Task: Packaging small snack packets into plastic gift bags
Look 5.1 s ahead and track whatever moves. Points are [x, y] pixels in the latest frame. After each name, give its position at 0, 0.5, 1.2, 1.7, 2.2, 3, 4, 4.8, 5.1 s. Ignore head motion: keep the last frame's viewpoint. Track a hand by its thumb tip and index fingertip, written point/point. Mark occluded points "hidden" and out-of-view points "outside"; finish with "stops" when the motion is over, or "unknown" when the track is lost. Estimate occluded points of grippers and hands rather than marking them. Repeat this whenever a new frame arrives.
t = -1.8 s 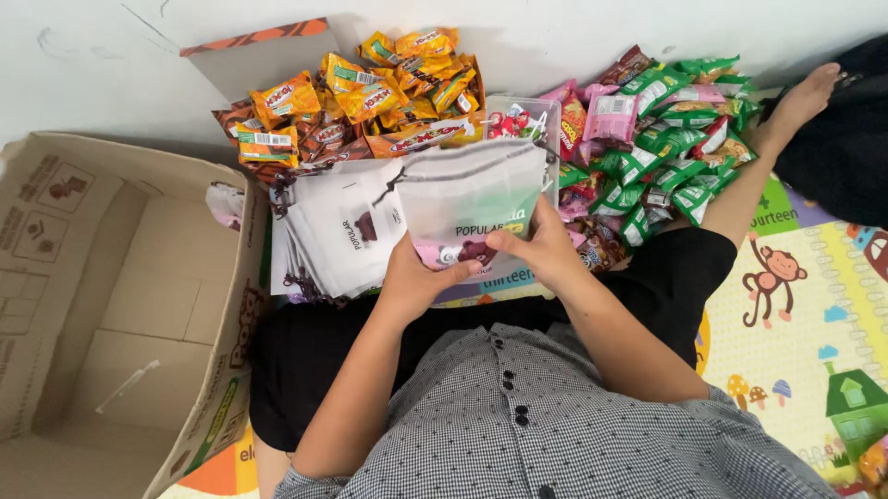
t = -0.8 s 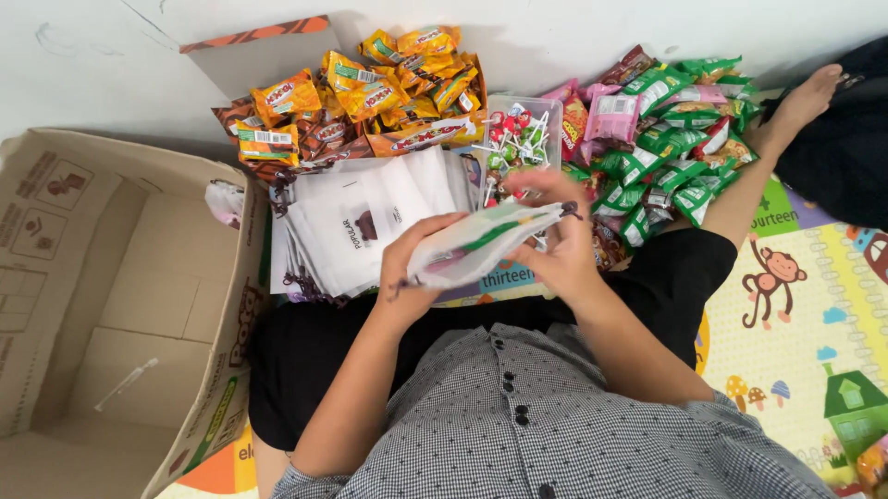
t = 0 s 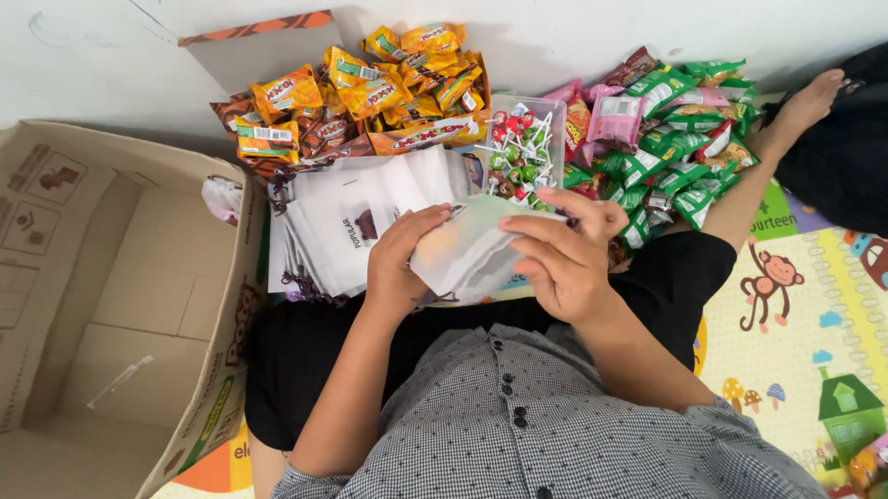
frosted drawstring gift bag with bear print: [479, 249] [480, 240] [474, 244] [478, 241] [482, 256] [492, 245] [496, 251] [479, 204] [480, 205]
red lollipop: hidden hidden hidden [557, 229] [519, 230] [475, 230] hidden hidden hidden
left hand: [457, 249]/[448, 217] [461, 262]/[446, 217] [454, 248]/[442, 214] [459, 262]/[450, 218] [464, 263]/[459, 225] [483, 288]/[469, 242] [487, 299]/[476, 253] [479, 283]/[397, 181] [493, 305]/[417, 197]
right hand: [515, 270]/[508, 251] [580, 179]/[568, 166] [560, 216]/[565, 210] [580, 226]/[571, 225] [487, 262]/[499, 269] [527, 245]/[540, 228] [505, 216]/[524, 217] [513, 229]/[512, 191] [508, 232]/[508, 193]

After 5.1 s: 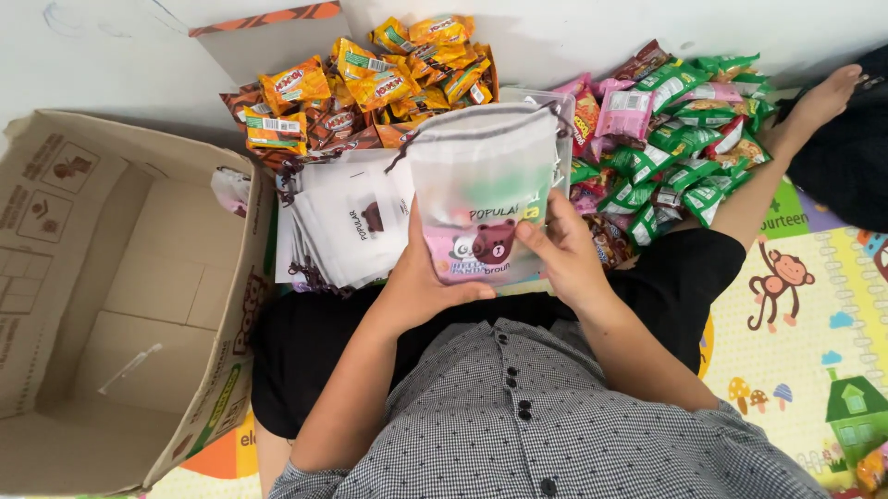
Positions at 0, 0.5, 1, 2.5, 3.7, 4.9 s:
frosted drawstring gift bag with bear print: [486, 197] [457, 193] [471, 193] [516, 175] stops
left hand: [497, 297]/[423, 188] [444, 215]/[423, 179] [469, 230]/[450, 189] [449, 235]/[439, 196] [462, 245]/[471, 250] [500, 267]/[478, 241]
right hand: [513, 224]/[514, 185] [473, 292]/[502, 203] [488, 262]/[515, 213] [517, 232]/[561, 154] [538, 199]/[541, 174] [538, 206]/[545, 171]

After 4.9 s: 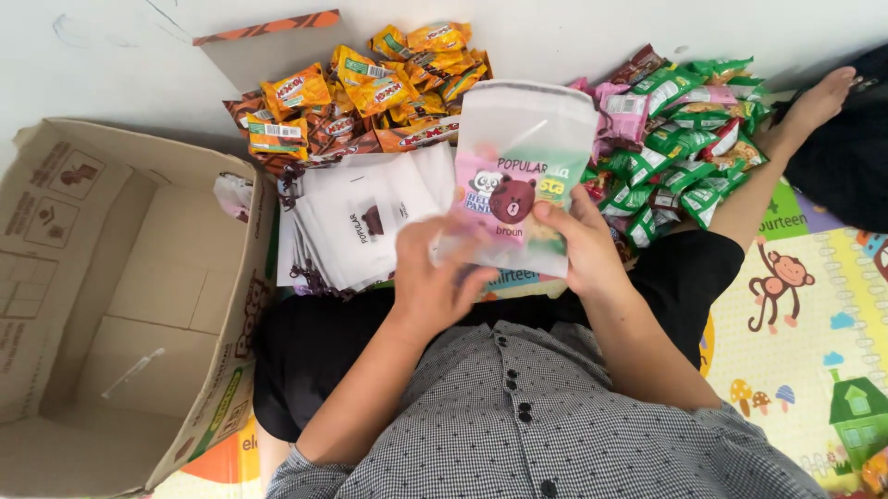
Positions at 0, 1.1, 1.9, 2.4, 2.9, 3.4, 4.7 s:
frosted drawstring gift bag with bear print: [518, 177] [491, 201] [487, 196] [485, 192] [490, 193] [492, 204] [495, 227]
left hand: [498, 267]/[475, 242] [501, 267]/[467, 214] [472, 198]/[460, 180] [416, 168]/[429, 152] [347, 173]/[366, 169] [397, 178]/[412, 176] [497, 272]/[472, 215]
right hand: [535, 207]/[542, 173] [500, 256]/[509, 204] [514, 194]/[526, 176] [564, 152]/[545, 143] [627, 129]/[608, 127] [478, 214]/[485, 154] [499, 179]/[507, 179]

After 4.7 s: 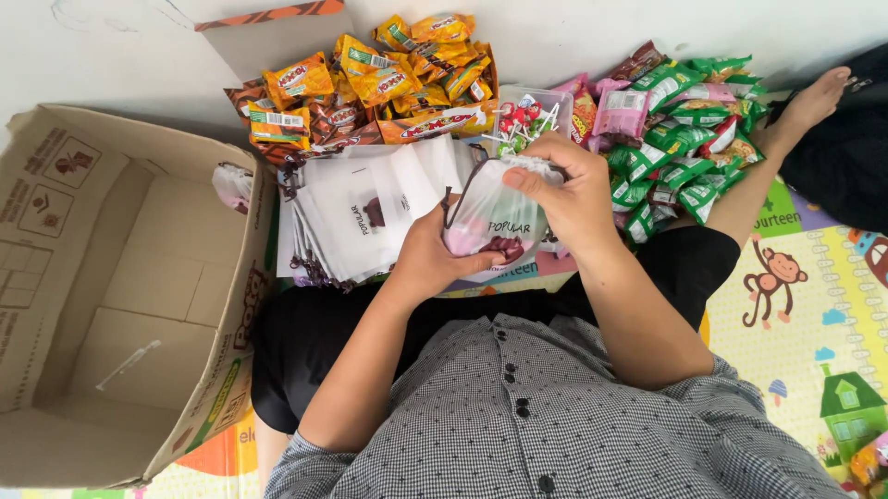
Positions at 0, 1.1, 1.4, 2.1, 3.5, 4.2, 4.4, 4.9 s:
frosted drawstring gift bag with bear print: [499, 218] [476, 231] [471, 215] [471, 221] [246, 201] [228, 216] [232, 217] [234, 206]
left hand: [500, 263]/[476, 206] [486, 273]/[455, 222] [466, 228]/[444, 196] [483, 271]/[451, 220] [287, 247]/[230, 210] [229, 250]/[233, 220] [236, 236]/[229, 225] [226, 223]/[203, 195]
right hand: [505, 168]/[513, 169] [552, 161]/[545, 146] [480, 253]/[491, 216] [484, 253]/[492, 208] [539, 200]/[530, 195] [590, 206]/[582, 213] [592, 207]/[585, 214] [586, 207]/[577, 212]

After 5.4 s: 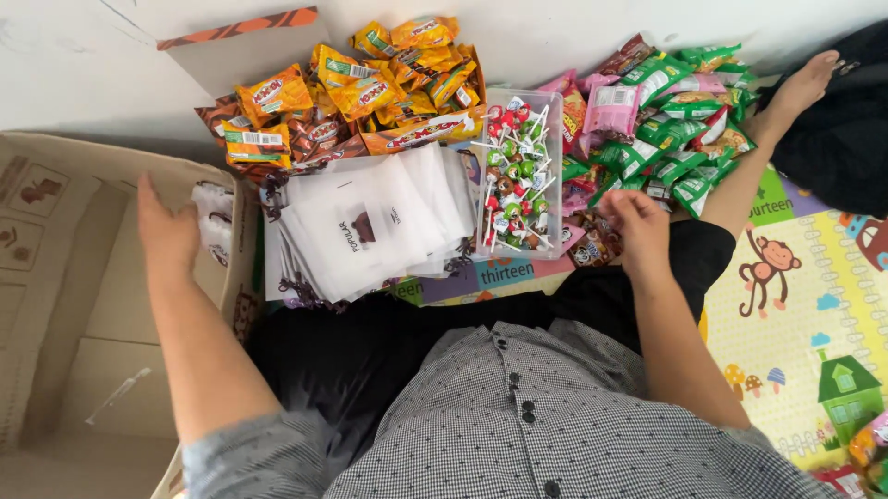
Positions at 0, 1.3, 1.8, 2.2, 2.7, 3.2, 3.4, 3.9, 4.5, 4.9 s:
green Garuda Rosta snack packet: [627, 158] [498, 208] [478, 239] [489, 247] [485, 257] [496, 254] [490, 253] [493, 250] [490, 233] [539, 82]
left hand: [186, 205]/[142, 174] [480, 225]/[473, 199] [492, 256]/[470, 204] [492, 264]/[460, 204] [471, 250]/[470, 233] [491, 253]/[469, 238] [484, 248]/[466, 238] [484, 230]/[469, 221] [452, 217]/[458, 201] [497, 245]/[488, 211]
right hand: [612, 193]/[609, 198] [533, 254]/[524, 242] [504, 255]/[504, 203] [488, 246]/[492, 226] [481, 254]/[493, 234] [505, 237]/[494, 235] [502, 235]/[489, 232] [496, 241]/[493, 229] [476, 255]/[488, 217] [524, 85]/[561, 55]

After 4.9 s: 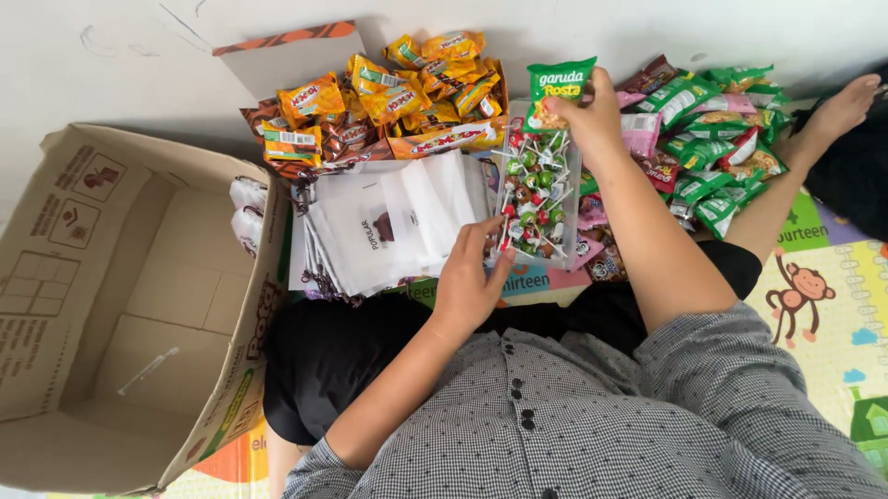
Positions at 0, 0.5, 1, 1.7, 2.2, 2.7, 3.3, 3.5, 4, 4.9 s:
pink Hello Panda snack packet: [640, 134] [640, 134] [628, 136] [521, 185] [513, 213] [513, 225] [498, 234] [509, 228] [516, 211] [539, 119]
left hand: [510, 251]/[503, 217] [522, 290]/[535, 241] [518, 292]/[531, 240] [477, 183]/[501, 176] [514, 224]/[499, 178] [505, 224]/[494, 192] [484, 209]/[478, 228] [503, 226]/[493, 217] [509, 223]/[497, 220] [504, 236]/[492, 206]
right hand: [546, 98]/[584, 70] [533, 97]/[577, 62] [636, 126]/[640, 132] [550, 208]/[540, 197] [541, 202]/[527, 184] [508, 207]/[523, 222] [514, 212]/[516, 234] [520, 209]/[513, 227] [521, 213]/[526, 218] [535, 122]/[551, 116]

